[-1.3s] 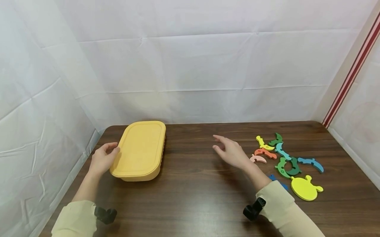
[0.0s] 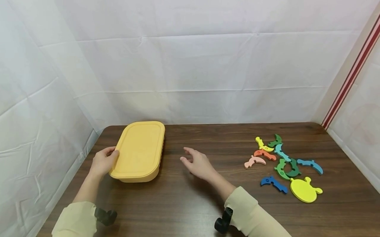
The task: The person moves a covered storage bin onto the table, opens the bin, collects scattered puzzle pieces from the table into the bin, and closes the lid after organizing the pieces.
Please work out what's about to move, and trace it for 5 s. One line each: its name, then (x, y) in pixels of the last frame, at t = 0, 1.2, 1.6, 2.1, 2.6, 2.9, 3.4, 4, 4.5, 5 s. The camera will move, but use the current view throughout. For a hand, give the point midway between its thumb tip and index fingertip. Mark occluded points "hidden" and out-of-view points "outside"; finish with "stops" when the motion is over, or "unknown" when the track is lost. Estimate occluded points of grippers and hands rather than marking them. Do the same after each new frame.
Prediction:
yellow plastic storage bin: (139, 178) (150, 183) (152, 185) (159, 185) (166, 185) (173, 185) (182, 184) (194, 185) (203, 186) (208, 188)
yellow plastic lid: (138, 149) (151, 153) (154, 153) (160, 153) (168, 152) (174, 153) (183, 153) (194, 153) (203, 154) (208, 155)
left hand: (117, 147) (130, 150) (133, 151) (139, 152) (145, 151) (151, 151) (160, 151) (170, 152) (178, 152) (184, 152)
right hand: (179, 151) (172, 151) (173, 151) (179, 152) (185, 153) (192, 153) (200, 153) (211, 154) (219, 154) (224, 155)

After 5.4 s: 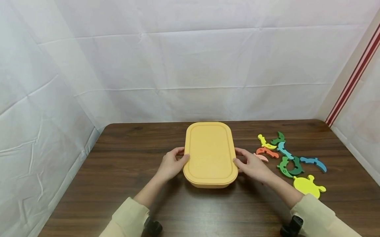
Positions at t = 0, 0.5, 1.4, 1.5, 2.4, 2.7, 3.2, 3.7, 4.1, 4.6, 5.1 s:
left hand: (185, 149) (183, 149) (194, 169) (194, 171) (195, 172) (194, 171) (192, 166) (183, 149) (180, 143) (182, 144) (183, 144)
right hand: (226, 152) (225, 154) (217, 172) (216, 174) (215, 176) (215, 174) (216, 170) stops

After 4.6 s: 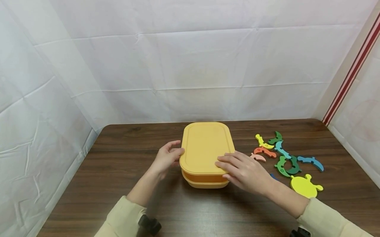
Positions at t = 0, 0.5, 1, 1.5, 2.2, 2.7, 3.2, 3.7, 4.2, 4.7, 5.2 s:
yellow plastic lid: (207, 148) (207, 148) (208, 148) (208, 148) (208, 149) (208, 149) (208, 148) (203, 145) (191, 145) (179, 146) (166, 147)
left hand: (180, 144) (181, 145) (181, 145) (181, 145) (181, 145) (181, 145) (181, 145) (176, 143) (166, 143) (153, 144) (141, 146)
right hand: (214, 167) (214, 167) (216, 160) (224, 143) (228, 139) (225, 142) (225, 142) (220, 140) (210, 140) (198, 140) (185, 140)

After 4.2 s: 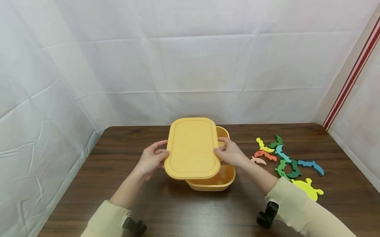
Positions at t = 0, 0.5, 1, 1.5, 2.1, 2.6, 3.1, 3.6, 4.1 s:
yellow plastic lid: (192, 147) (180, 148) (167, 149) (158, 149) (150, 150) (141, 153) (136, 159) (135, 166) (137, 171)
left hand: (167, 145) (154, 146) (142, 148) (134, 149) (127, 150) (118, 152) (112, 159) (113, 165) (115, 169)
right hand: (211, 143) (199, 143) (186, 143) (179, 143) (171, 144) (164, 146) (158, 152) (159, 160) (159, 166)

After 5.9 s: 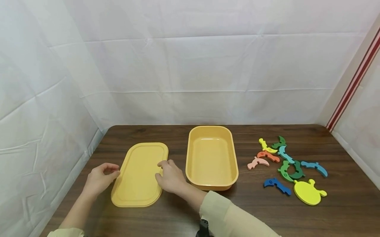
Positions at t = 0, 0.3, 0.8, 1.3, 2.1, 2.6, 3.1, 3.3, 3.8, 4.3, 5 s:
dark blue puzzle piece: (278, 185) (278, 185) (278, 185) (278, 185) (278, 185) (278, 185) (278, 185) (278, 185) (278, 185) (278, 185) (270, 181)
left hand: (120, 167) (124, 163) (133, 158) (147, 155) (169, 150) (179, 151) (184, 151) (185, 152) stops
right hand: (156, 167) (156, 167) (162, 166) (173, 162) (195, 164) (209, 165) (223, 166) (231, 165) (245, 173) (254, 177) (259, 180)

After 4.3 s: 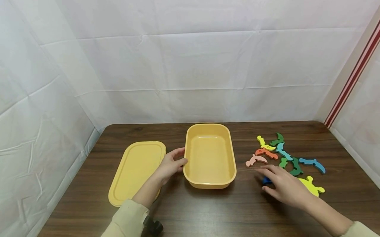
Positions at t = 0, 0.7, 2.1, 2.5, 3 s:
dark blue puzzle piece: (267, 180) (267, 180) (262, 175) (261, 167) (257, 159)
right hand: (252, 175) (257, 177) (256, 172) (253, 163) (250, 157)

